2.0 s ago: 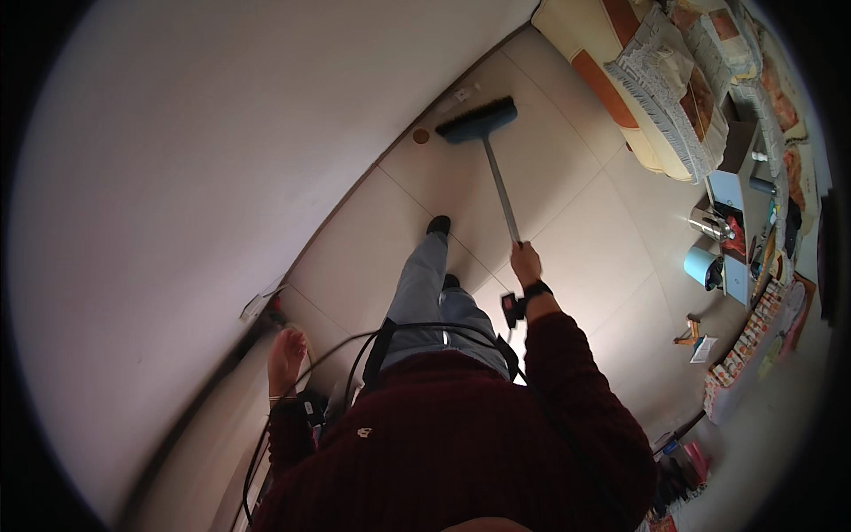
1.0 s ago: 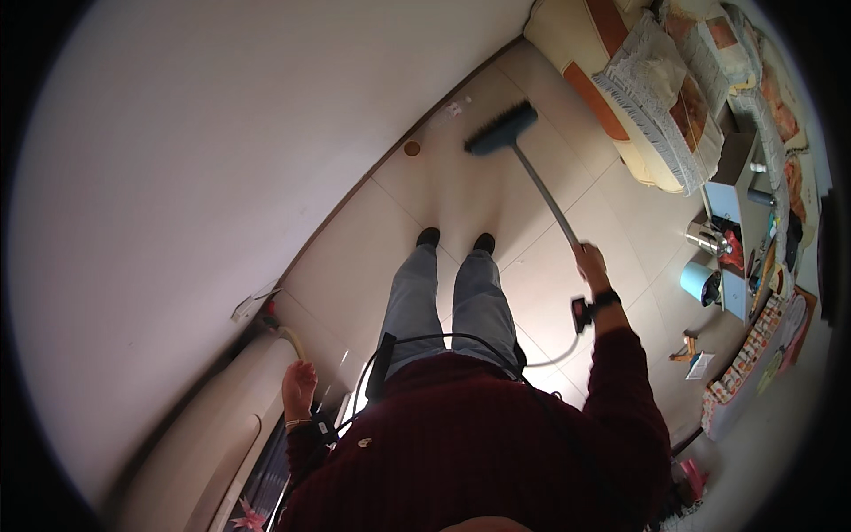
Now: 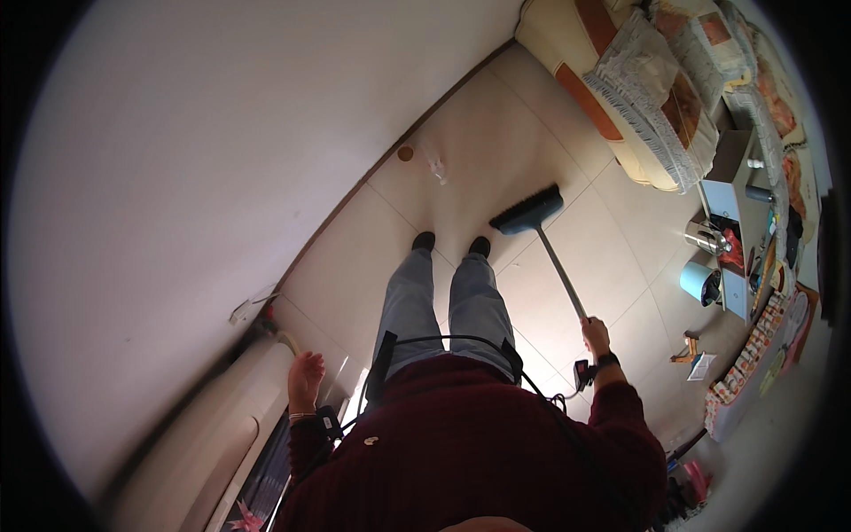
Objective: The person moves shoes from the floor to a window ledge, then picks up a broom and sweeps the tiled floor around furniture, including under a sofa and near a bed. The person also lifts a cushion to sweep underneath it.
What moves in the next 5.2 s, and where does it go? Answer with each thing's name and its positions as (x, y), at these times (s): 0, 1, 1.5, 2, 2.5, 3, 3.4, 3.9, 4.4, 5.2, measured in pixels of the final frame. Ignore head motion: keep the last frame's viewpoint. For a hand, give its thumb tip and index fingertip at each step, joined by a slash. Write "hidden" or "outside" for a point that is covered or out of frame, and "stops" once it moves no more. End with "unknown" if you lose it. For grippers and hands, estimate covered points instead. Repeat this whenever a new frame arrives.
blue broom with gray handle: (549, 250) (566, 292) (595, 210) (560, 94) (610, 217) (613, 146) (629, 300) (651, 308) (690, 227) (711, 222)
left hand: (300, 354)/(309, 354) (325, 304)/(333, 306) (363, 251)/(366, 253) (375, 179)/(380, 184) (416, 139)/(417, 144) (450, 133)/(451, 139) (580, 137)/(574, 139) (626, 102)/(617, 97) (597, 75)/(583, 78) (698, 161)/(692, 149)
right hand: (582, 319)/(583, 327) (572, 361)/(569, 370) (595, 304)/(595, 307) (591, 151)/(591, 156) (617, 295)/(613, 302) (626, 204)/(621, 207) (611, 356)/(603, 362) (628, 369)/(620, 368) (686, 289)/(679, 296) (715, 289)/(715, 292)

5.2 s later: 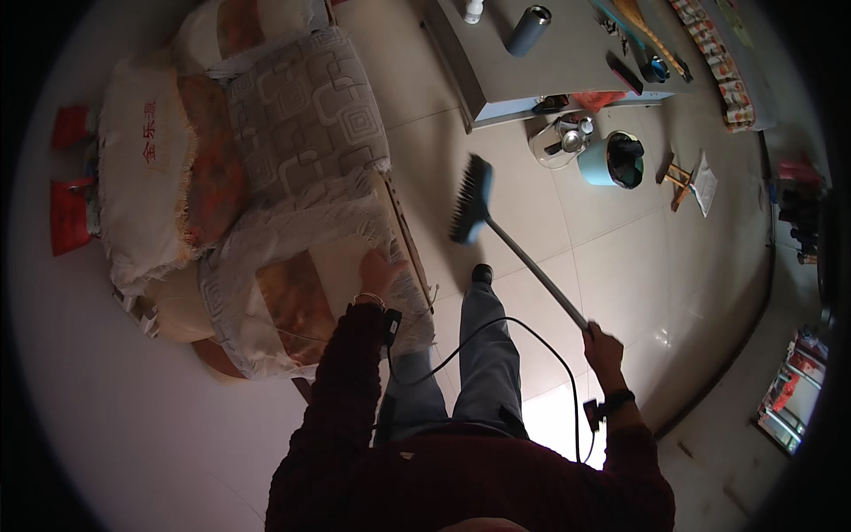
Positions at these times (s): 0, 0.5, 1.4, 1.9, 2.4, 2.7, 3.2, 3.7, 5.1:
blue broom with gray handle: (512, 245) (421, 78) (529, 217) (415, 54) (401, 42) (441, 94) (515, 206) (530, 176) (630, 327)
fringed white armrest cover with orange patch: (316, 286) (310, 286) (304, 290) (304, 286) (303, 283) (296, 283) (299, 281) (300, 273) (332, 283)
left hand: (406, 270)/(387, 271) (404, 266)/(377, 261) (403, 270)/(373, 263) (408, 271)/(389, 271) (414, 284)/(392, 280) (409, 279)/(383, 276) (395, 272)/(365, 263) (392, 264)/(366, 259) (415, 297)/(402, 296)
right hand: (586, 334)/(592, 324) (464, 113)/(473, 118) (608, 299)/(601, 305) (476, 99)/(476, 111) (435, 80)/(444, 84) (477, 152)/(476, 160) (578, 273)/(576, 278) (568, 255)/(563, 263) (628, 383)/(620, 389)

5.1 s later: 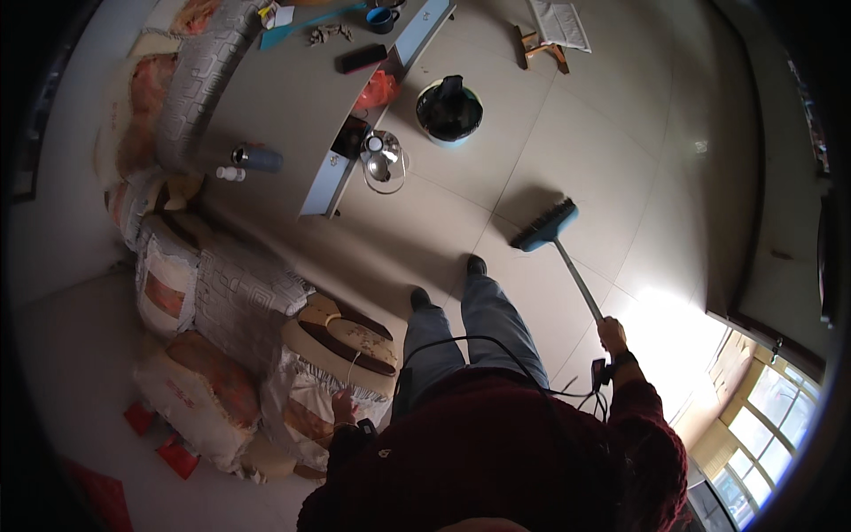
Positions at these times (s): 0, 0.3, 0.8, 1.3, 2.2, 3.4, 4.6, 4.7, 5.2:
blue broom with gray handle: (568, 262) (532, 207) (566, 211) (569, 200) (547, 181) (518, 178) (504, 124) (471, 104) (551, 175)
stainless steel thermos kettle: (382, 160) (382, 160) (382, 160) (383, 151) (362, 210) (354, 216) stops
light blue trash bin with black liner: (449, 110) (449, 110) (449, 110) (449, 110) (449, 110) (407, 132) (401, 152) stops
fringed white armrest cover with orange patch: (308, 406) (302, 398) (277, 357) stops
left hand: (349, 387)/(347, 388) (346, 349)/(343, 351) (361, 224)/(345, 221) (396, 151)/(364, 149) (359, 222)/(337, 222) (391, 174)/(386, 174) (386, 183)/(382, 186) (383, 185)/(379, 188) (398, 194)/(399, 195)
right hand: (601, 320)/(600, 328) (579, 281)/(582, 283) (610, 279)/(610, 288) (614, 267)/(614, 273) (615, 254)/(614, 258) (591, 248)/(599, 258) (561, 191)/(569, 201) (532, 155)/(542, 165) (603, 243)/(604, 255)

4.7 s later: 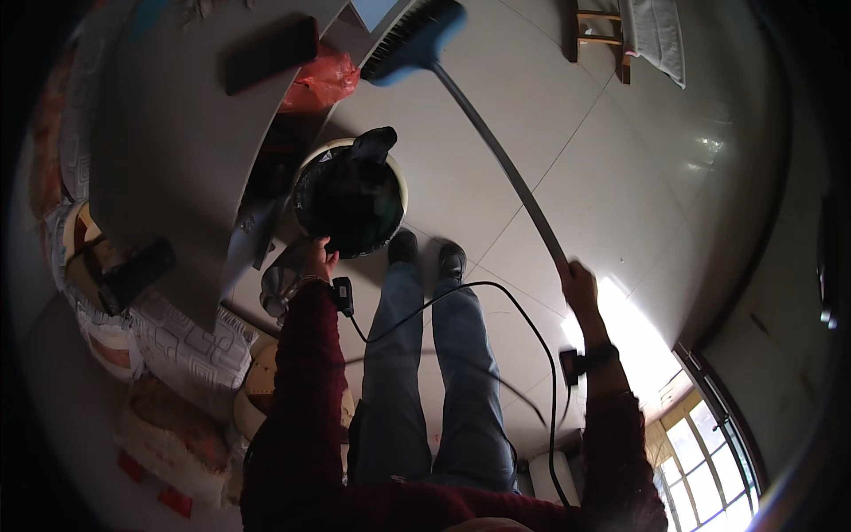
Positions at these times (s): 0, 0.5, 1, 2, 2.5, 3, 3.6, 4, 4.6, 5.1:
blue broom with gray handle: (481, 128) (570, 259) (573, 175) (579, 106) (627, 150) (649, 73) outside hidden outside hidden
left hand: (327, 239)/(322, 238) (348, 260)/(349, 261) (298, 362)/(298, 354) (264, 424)/(267, 414) (290, 462)/(290, 450) (260, 376)/(264, 359) (221, 244)/(236, 243) (315, 198)/(327, 208) outside outside
right hand: (560, 262)/(567, 275) (599, 390)/(595, 405) (589, 321)/(584, 339) (621, 256)/(621, 267) (661, 267)/(661, 275) (721, 207)/(718, 220) outside unknown

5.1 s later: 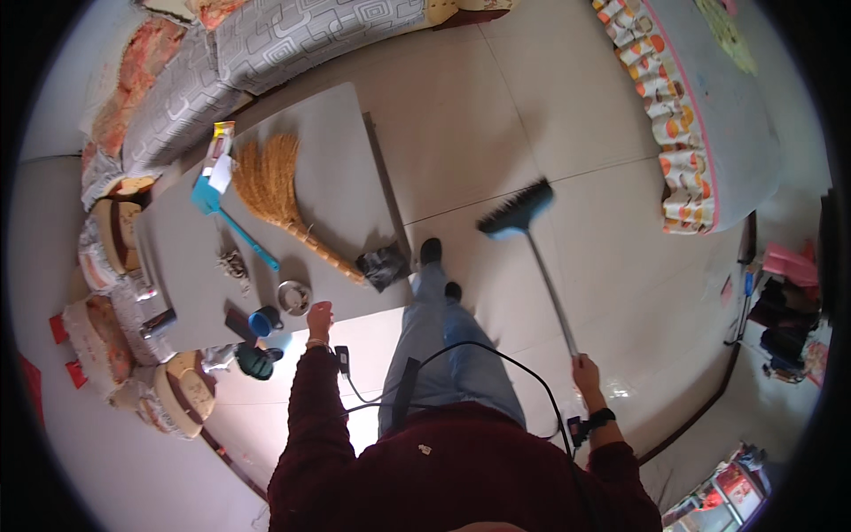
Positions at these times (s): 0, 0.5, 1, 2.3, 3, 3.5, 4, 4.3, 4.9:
blue broom with gray handle: (540, 266) (476, 182) (620, 249) (602, 128) (473, 14) outside (299, 26) (271, 47) (195, 116)
straw hand broom: (283, 203) (281, 203) (271, 160) (758, 62) hidden hidden hidden hidden hidden
yellow and white wet wipes pack: (221, 142) (221, 142) (221, 142) (221, 142) (221, 142) (221, 142) (221, 142) (221, 148) (223, 197)
left hand: (328, 303)/(328, 304) (335, 264)/(328, 273) (322, 267)/(307, 268) (405, 224)/(403, 228) (354, 197)/(359, 202) (361, 159)/(368, 170) (240, 122)/(231, 146) (235, 128)/(223, 143) (181, 183)/(175, 203)
right hand: (573, 356)/(576, 361) (541, 250)/(546, 257) (635, 314)/(631, 329) (677, 151)/(681, 163) (581, 14)/(590, 22) outside outside outside (216, 53)/(221, 57)

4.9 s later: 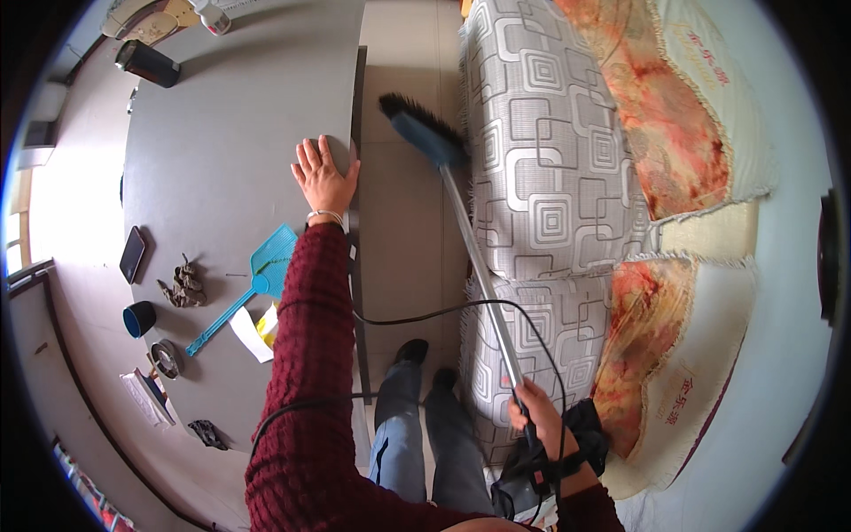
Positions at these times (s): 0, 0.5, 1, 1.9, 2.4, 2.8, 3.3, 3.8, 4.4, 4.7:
blue broom with gray handle: (468, 239) (428, 50) (441, 14) (451, 303) (445, 224) (462, 370) (454, 308) (424, 398) (415, 465) (428, 467)
yellow and white wet wipes pack: (269, 323) (269, 323) (269, 323) (269, 323) (302, 337) (303, 347) stops
left hand: (353, 163)/(321, 139) (353, 169)/(322, 141) (351, 176)/(321, 145) (354, 163)/(322, 137) (335, 344)/(313, 320) (342, 411)/(299, 390) (348, 408)/(301, 385) (350, 398)/(300, 376) (328, 442)/(295, 421) (329, 437)/(295, 415)
right hand: (517, 388)/(506, 385) (463, 122)/(461, 139) (475, 58)/(476, 70) (520, 426)/(522, 421) (469, 317)/(471, 318) (506, 458)/(510, 453) (483, 387)/(481, 388) (437, 472)/(439, 472) outside (440, 531)/(443, 527)

